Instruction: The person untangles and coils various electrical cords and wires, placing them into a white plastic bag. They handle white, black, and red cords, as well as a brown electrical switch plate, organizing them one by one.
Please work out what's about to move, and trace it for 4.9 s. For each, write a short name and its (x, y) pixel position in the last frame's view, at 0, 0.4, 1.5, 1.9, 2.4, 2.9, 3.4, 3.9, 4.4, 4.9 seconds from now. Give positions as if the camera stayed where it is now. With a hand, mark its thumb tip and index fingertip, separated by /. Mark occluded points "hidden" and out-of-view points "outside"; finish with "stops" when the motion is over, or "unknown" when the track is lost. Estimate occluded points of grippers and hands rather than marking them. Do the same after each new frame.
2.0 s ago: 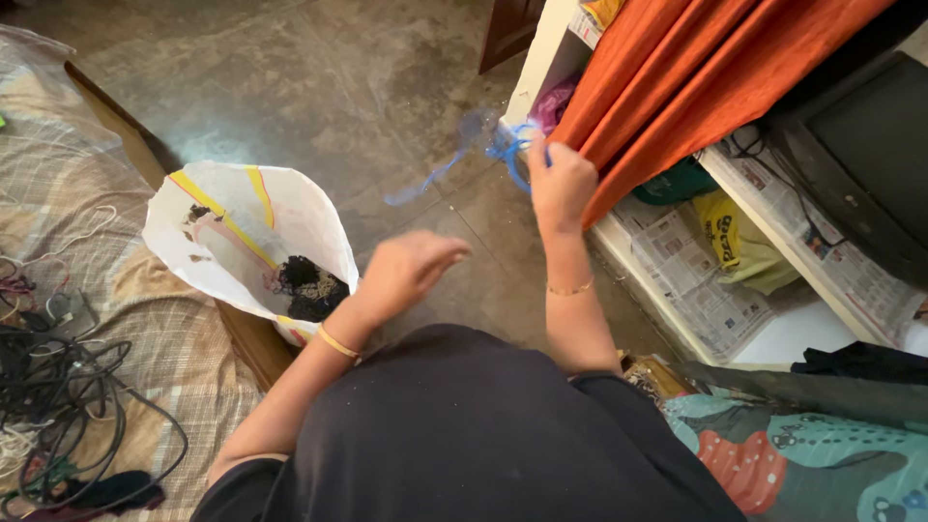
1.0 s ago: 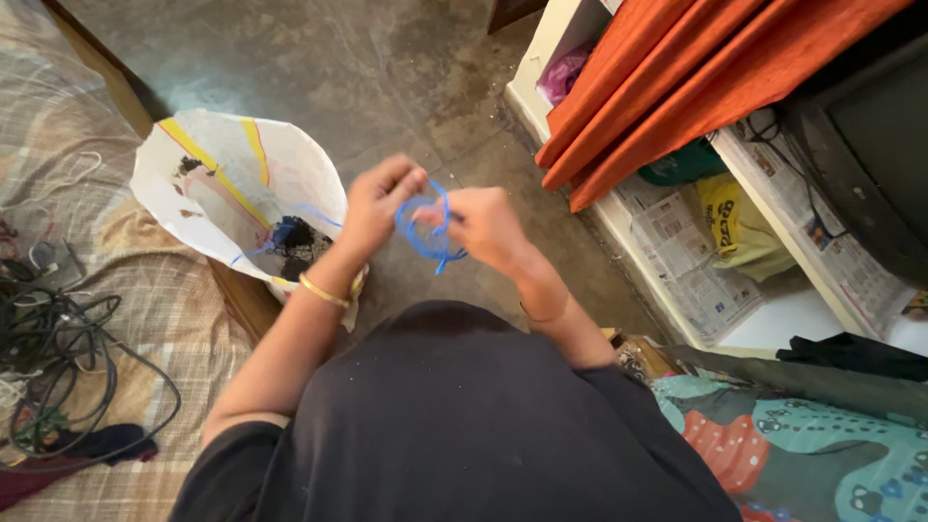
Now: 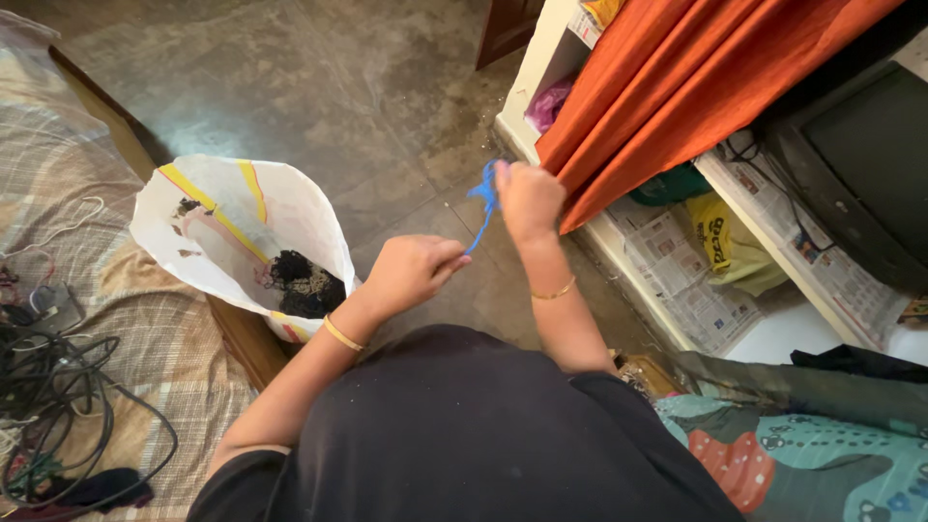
thin blue cord: (486, 193) (487, 179) (355, 271) (288, 290) (173, 256) hidden hidden hidden hidden hidden
knotted white cord: (7, 439) (7, 439) (7, 439) (7, 439) (7, 439) (7, 439) (7, 439) (0, 430) (8, 426) (138, 268)
left hand: (465, 262)/(455, 260) (462, 233)/(458, 234) (345, 248)/(343, 238) (297, 290)/(291, 272) (226, 281)/(183, 259) (69, 364)/outside (109, 429)/(108, 430) outside outside (52, 273)/(48, 265)
right hand: (495, 160)/(510, 183) (501, 158)/(501, 190) (364, 261)/(379, 258) (310, 282)/(304, 271) (244, 287)/(234, 264) (188, 326)/(185, 322) (117, 350)/(113, 351) (126, 371)/(123, 370) (127, 365)/(126, 366) (85, 311)/(75, 263)

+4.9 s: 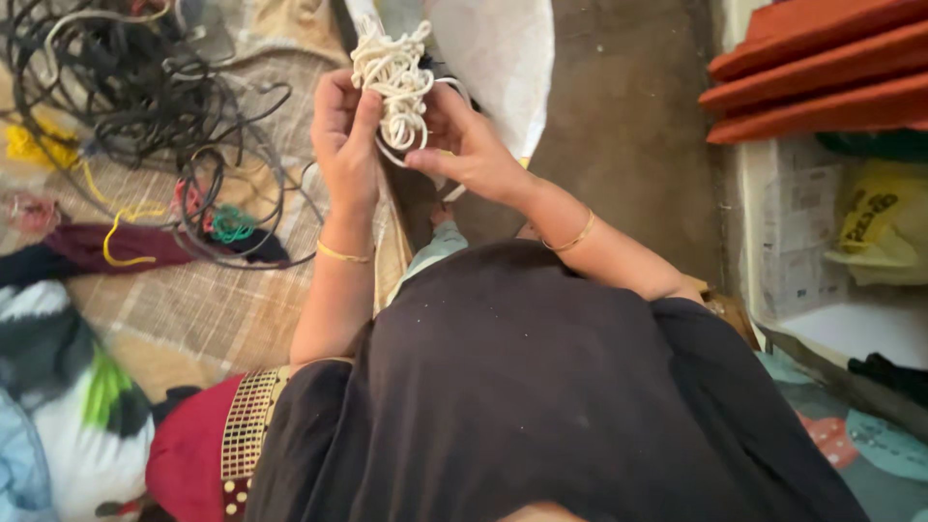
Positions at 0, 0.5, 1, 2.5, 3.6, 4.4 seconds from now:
knotted white cord: (392, 84) (622, 28) (601, 39) (676, 49) (570, 122) (626, 98)
left hand: (373, 94)/(368, 80) (587, 153)/(569, 152) (654, 87)/(669, 95) (784, 19)/(711, 61) outside (752, 109)/(714, 120)
right hand: (411, 160)/(404, 93) (669, 71)/(642, 78) (721, 96)/(628, 88) (782, 241)/(747, 270) (664, 213)/(673, 250) (804, 138)/(754, 176)

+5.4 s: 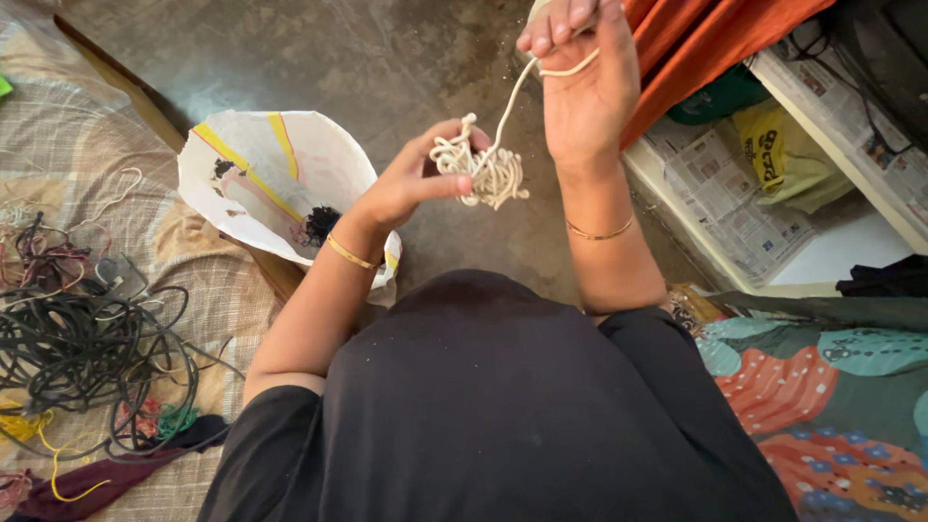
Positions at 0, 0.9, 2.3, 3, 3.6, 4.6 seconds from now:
knotted white cord: (483, 167) (396, 140) (582, 140) (503, 153) (529, 158) (619, 141)
left hand: (470, 185)/(481, 148) (346, 107)/(412, 72) (526, 166)/(530, 190) (493, 155)/(483, 167) (475, 161)/(469, 152) (490, 200)/(519, 182)
right hand: (618, 0)/(579, 30) (548, 74)/(569, 95) (598, 101)/(580, 103) (562, 138)/(565, 195) (572, 109)/(577, 131) (661, 137)/(645, 128)

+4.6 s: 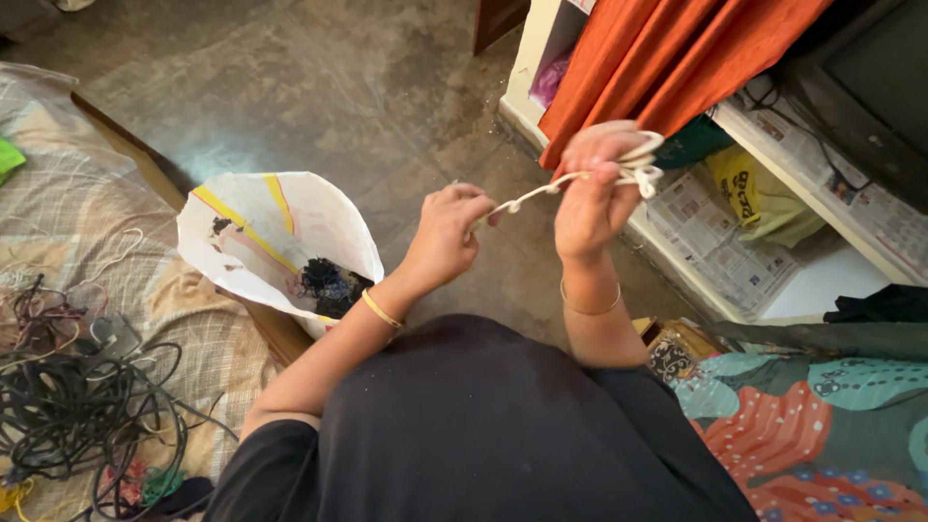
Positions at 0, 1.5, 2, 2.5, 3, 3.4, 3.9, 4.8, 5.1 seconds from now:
knotted white cord: (580, 177) (503, 198) (492, 199) (470, 191) (473, 207) (400, 173) (410, 226) (507, 151) (468, 185)
left hand: (470, 236)/(495, 218) (459, 231)/(440, 211) (472, 234)/(464, 214) (418, 218)/(423, 169) (414, 219)/(439, 200) (328, 168)/(319, 161) (355, 184)/(364, 189) (340, 202)/(344, 212) (379, 220)/(349, 226)
right hand: (609, 172)/(598, 164) (551, 141)/(545, 147) (570, 143)/(555, 145) (529, 148)/(528, 147) (505, 139)/(509, 137) (447, 169)/(465, 196) (468, 225)/(495, 252) (745, 87)/(720, 127) (631, 69)/(623, 63)

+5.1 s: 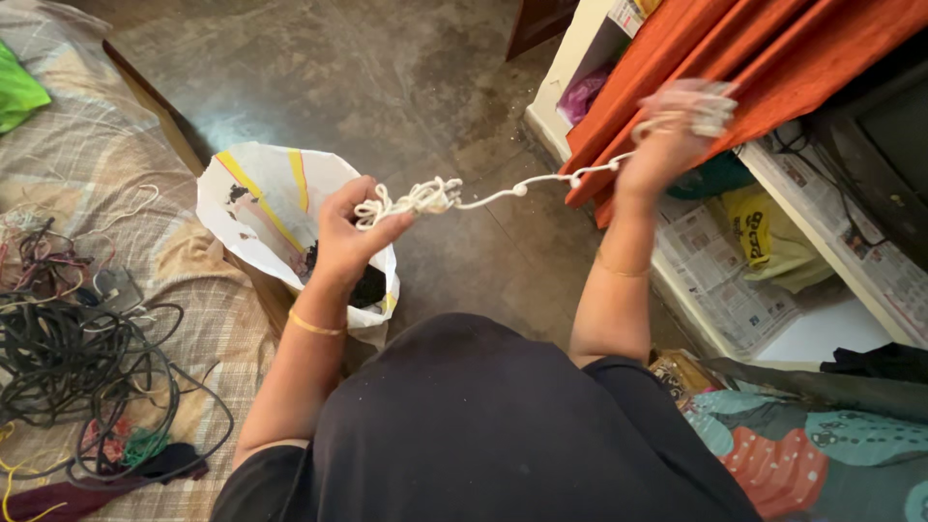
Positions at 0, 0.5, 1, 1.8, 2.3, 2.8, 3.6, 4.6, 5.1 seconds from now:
knotted white cord: (500, 193) (407, 225) (449, 223) (471, 177) (492, 178) (493, 169) (405, 228) (422, 211) (445, 174)
left hand: (405, 215)/(375, 216) (324, 145)/(315, 156) (394, 210)/(463, 197) (384, 184)/(400, 172) (444, 257)/(438, 233) (356, 209)/(397, 222) (358, 164)/(336, 165) (364, 193)/(358, 189) (414, 197)/(397, 149)
right hand: (684, 102)/(675, 94) (459, 293)/(479, 305) (498, 171)/(521, 228) (588, 151)/(570, 198) (574, 133)/(573, 187) (658, 121)/(640, 172) (438, 281)/(451, 291) (469, 185)/(489, 224) (514, 149)/(524, 191)

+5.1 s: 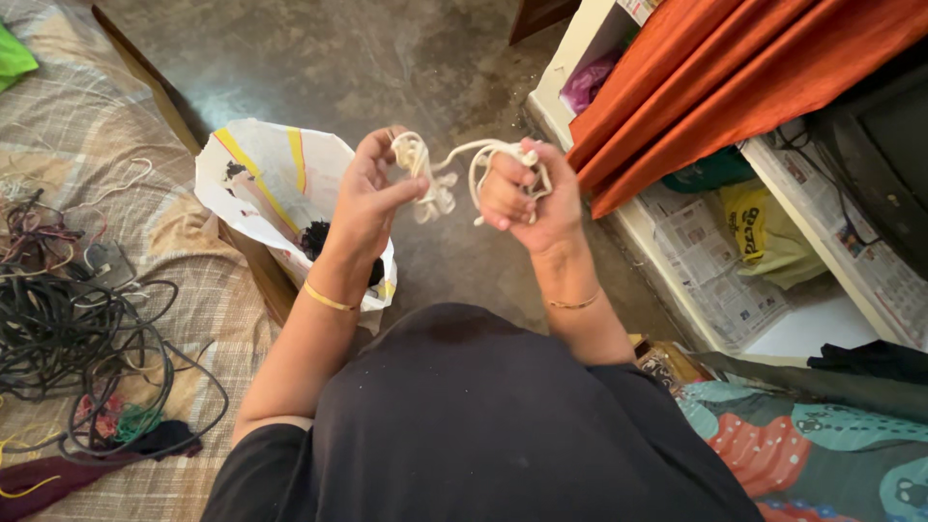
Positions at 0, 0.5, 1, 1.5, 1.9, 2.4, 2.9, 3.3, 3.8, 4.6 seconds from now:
knotted white cord: (457, 162) (461, 160) (480, 149) (520, 155) (468, 170) (443, 216) (547, 158) (543, 144) (448, 214) (450, 258)
left hand: (424, 184)/(407, 134) (403, 194)/(421, 140) (433, 190)/(421, 157) (448, 221)/(479, 217) (413, 183)/(401, 172) (443, 184)/(389, 126) (444, 199)/(443, 173) (393, 263)/(389, 191) (466, 234)/(479, 187) (465, 272)/(447, 233)
right hand: (529, 139)/(537, 182) (541, 123)/(544, 160) (575, 109)/(575, 149) (672, 83)/(639, 65) (455, 140)/(482, 163) (463, 240)/(469, 274) (644, 127)/(643, 151) (644, 96)/(619, 157) (468, 175)/(423, 201) (466, 276)/(441, 277)

